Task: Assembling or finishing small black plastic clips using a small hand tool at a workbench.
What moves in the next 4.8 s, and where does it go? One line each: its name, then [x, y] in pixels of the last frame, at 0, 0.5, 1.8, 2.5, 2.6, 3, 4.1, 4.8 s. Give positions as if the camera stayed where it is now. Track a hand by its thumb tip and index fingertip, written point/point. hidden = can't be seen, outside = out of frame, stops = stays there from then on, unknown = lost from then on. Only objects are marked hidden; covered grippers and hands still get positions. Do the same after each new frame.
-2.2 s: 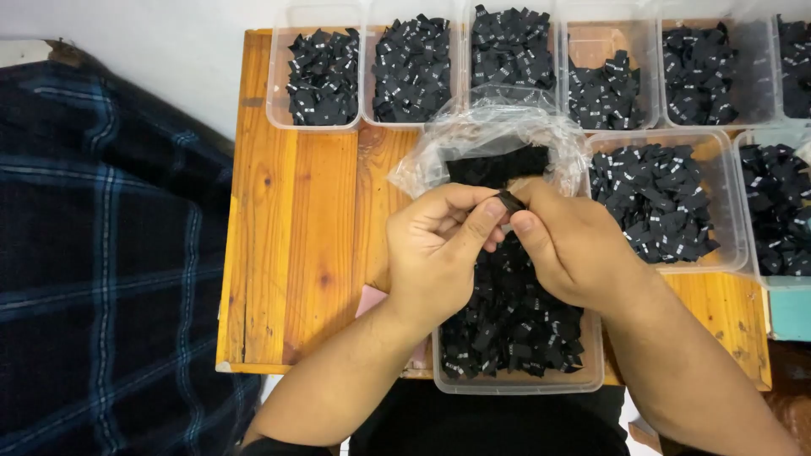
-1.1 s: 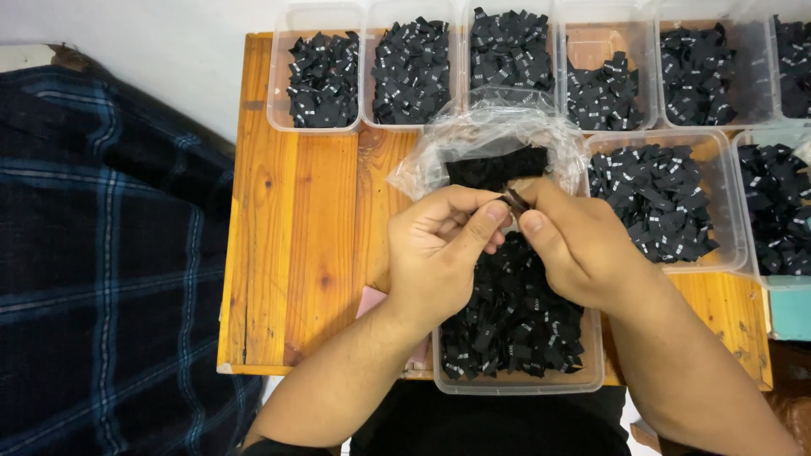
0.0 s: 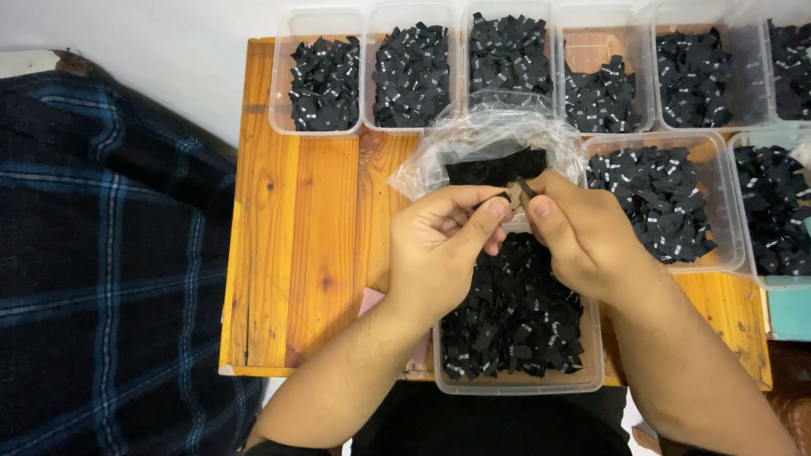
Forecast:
small black thread snips: [530, 194] [551, 183] [551, 217] [546, 218] [548, 216] [575, 190] [550, 195] [548, 192]
small black folded label: [504, 196] [494, 185] [500, 224] [503, 221] [505, 222] [507, 201] hidden hidden
left hand: [502, 200]/[506, 191] [486, 193]/[497, 176] [486, 237]/[474, 149] [490, 224]/[476, 136] [490, 223]/[477, 136] [509, 213]/[511, 181] [320, 101]/[329, 82] [307, 95]/[317, 75]
right hand: [541, 192]/[524, 217] [542, 190]/[528, 185] [508, 217]/[508, 202] [508, 231]/[500, 209] [507, 230]/[505, 214] [526, 207]/[527, 193] [529, 199]/[520, 151] [526, 200]/[548, 176]

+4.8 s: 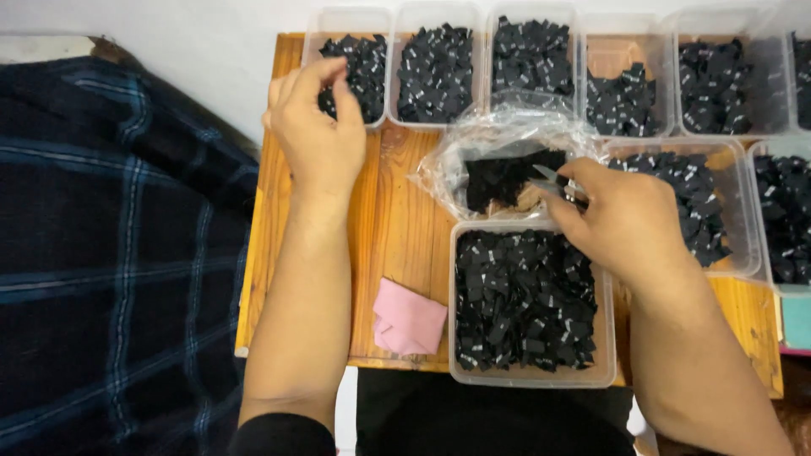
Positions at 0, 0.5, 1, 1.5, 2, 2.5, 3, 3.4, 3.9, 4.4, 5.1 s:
small black thread snips: [565, 189] [580, 182] [582, 185] [588, 197] [584, 188] [593, 180] [590, 184] [588, 185] [598, 180] [588, 193] [584, 196]
small black folded label: hidden hidden hidden [517, 194] [533, 186] [545, 188] [536, 198] [534, 204] [541, 200] [535, 188] [535, 193]
left hand: [337, 84]/[348, 65] [479, 249]/[486, 258] [486, 251]/[469, 268] [503, 194]/[507, 201] [522, 199]/[527, 183] [536, 195]/[540, 184] [523, 198]/[528, 202] [525, 203]/[530, 210] [530, 194]/[532, 192] [515, 179]/[517, 182] [522, 182]/[523, 186]
right hand: [544, 196]/[566, 173] [580, 188]/[568, 152] [567, 188]/[560, 159] [559, 194]/[553, 188] [553, 188]/[550, 183] [559, 183]/[554, 183] [556, 186]/[548, 182] [551, 193]/[547, 188] [556, 186]/[554, 180] [548, 203]/[546, 193] [544, 204]/[543, 197]

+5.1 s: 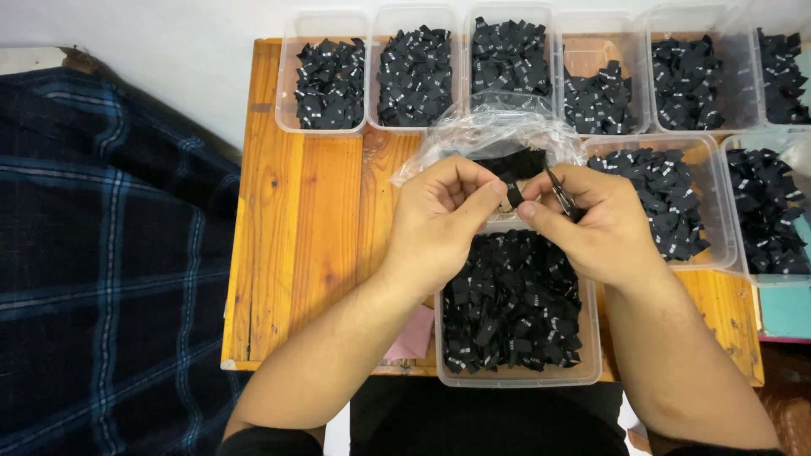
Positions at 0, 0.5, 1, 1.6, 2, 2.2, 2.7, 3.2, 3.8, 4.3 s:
left hand: [499, 183]/[501, 187] [494, 182]/[495, 189] [491, 184]/[492, 196] [509, 199]/[510, 185] [515, 205]/[518, 190] [516, 203]/[515, 183] [521, 205]/[515, 181] [520, 207]/[513, 171] [505, 191]/[498, 177] [513, 193]/[509, 177]
right hand: [523, 204]/[522, 197] [524, 202]/[523, 197] [520, 208]/[518, 200] [527, 207]/[528, 203] [527, 203]/[528, 202] [529, 203]/[528, 200] [533, 199]/[532, 195] [536, 204]/[532, 215] [536, 183]/[524, 177] [547, 189]/[529, 191]

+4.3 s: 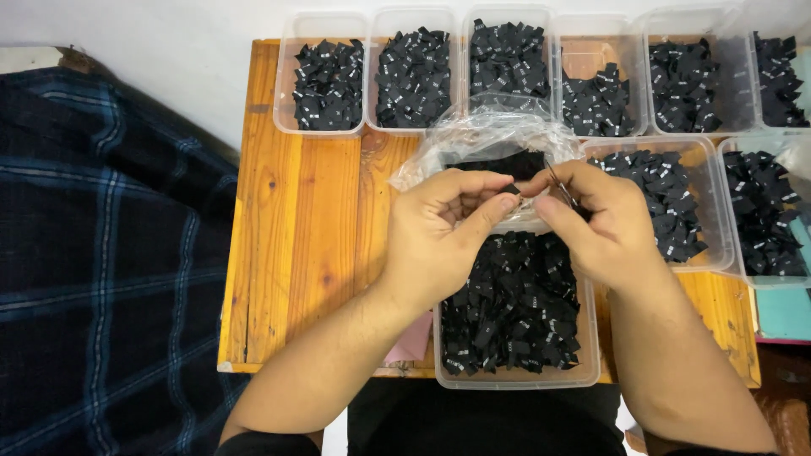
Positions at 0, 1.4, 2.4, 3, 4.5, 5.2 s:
small black thread snips: [564, 193] [528, 206] [525, 209] [523, 210] [519, 207] [514, 206]
left hand: [512, 194]/[509, 178] [511, 199]/[516, 195] [505, 203]/[513, 201] [504, 204]/[512, 203] [499, 203]/[507, 204] [497, 202]/[504, 202]
right hand: [546, 191]/[528, 193] [530, 201]/[513, 215] [533, 211]/[521, 228] [524, 207]/[520, 230] [523, 207]/[515, 225] [521, 206]/[515, 224]

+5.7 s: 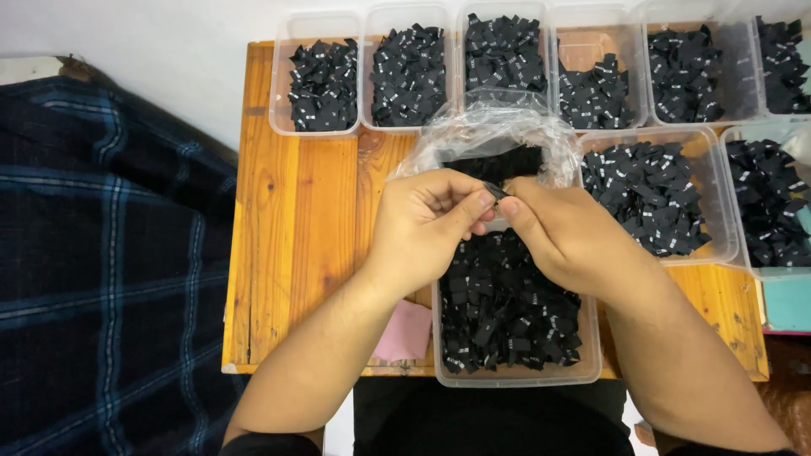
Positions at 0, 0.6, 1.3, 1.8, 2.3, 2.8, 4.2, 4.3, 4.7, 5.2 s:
small black thread snips: [502, 195] [533, 164] [518, 199] [530, 194] [518, 190] [512, 197] [513, 199] [513, 199] [511, 197] [521, 190]
left hand: [487, 192]/[493, 196] [486, 186]/[490, 180] [495, 190]/[500, 184] [485, 186]/[490, 176] [487, 186]/[492, 180] [490, 188]/[498, 186] [486, 193]/[493, 192] [485, 192]/[492, 190] [488, 191]/[492, 192] [483, 188]/[490, 183]
right hand: [513, 197]/[514, 225] [546, 167]/[528, 211] [515, 201]/[495, 190] [522, 195]/[506, 188] [534, 194]/[509, 210] [526, 197]/[508, 211] [517, 203]/[515, 214] [515, 202]/[513, 215] [521, 199]/[516, 216] [532, 189]/[514, 212]

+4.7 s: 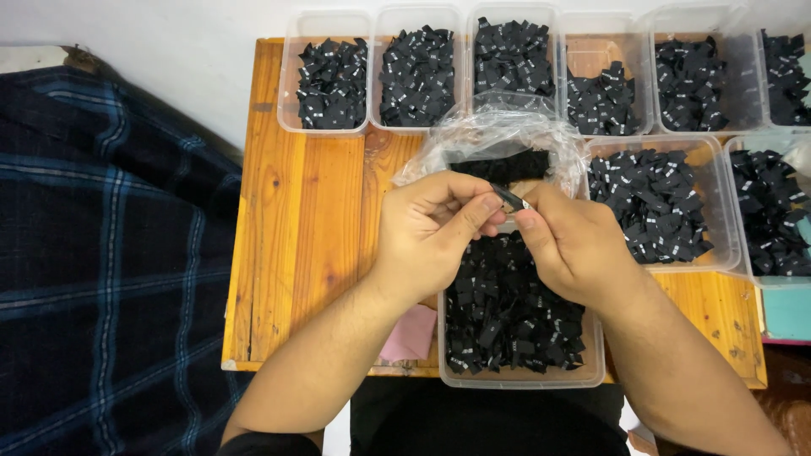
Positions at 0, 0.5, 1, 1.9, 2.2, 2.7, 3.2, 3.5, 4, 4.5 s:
small black thread snips: [517, 201] [528, 194] [541, 180] [564, 199] [572, 195] [592, 161] [557, 180] [556, 165] [562, 189] [558, 183]
small black folded label: [495, 191] [497, 189] [490, 179] [512, 215] [513, 200] [528, 183] [481, 193] [499, 194] [511, 207] [501, 196]
left hand: [496, 195]/[500, 196] [491, 192]/[498, 187] [489, 186]/[495, 161] [513, 221]/[524, 170] [500, 207]/[507, 164] [527, 198]/[524, 193] [489, 191]/[477, 195] [499, 202]/[497, 193] [508, 213]/[510, 203] [494, 197]/[499, 198]
right hand: [527, 204]/[521, 221] [540, 194]/[520, 217] [563, 185]/[539, 219] [526, 210]/[526, 206] [538, 197]/[533, 194] [549, 182]/[543, 182] [570, 169]/[524, 181] [556, 185]/[534, 186] [521, 207]/[521, 197] [522, 200]/[518, 193]

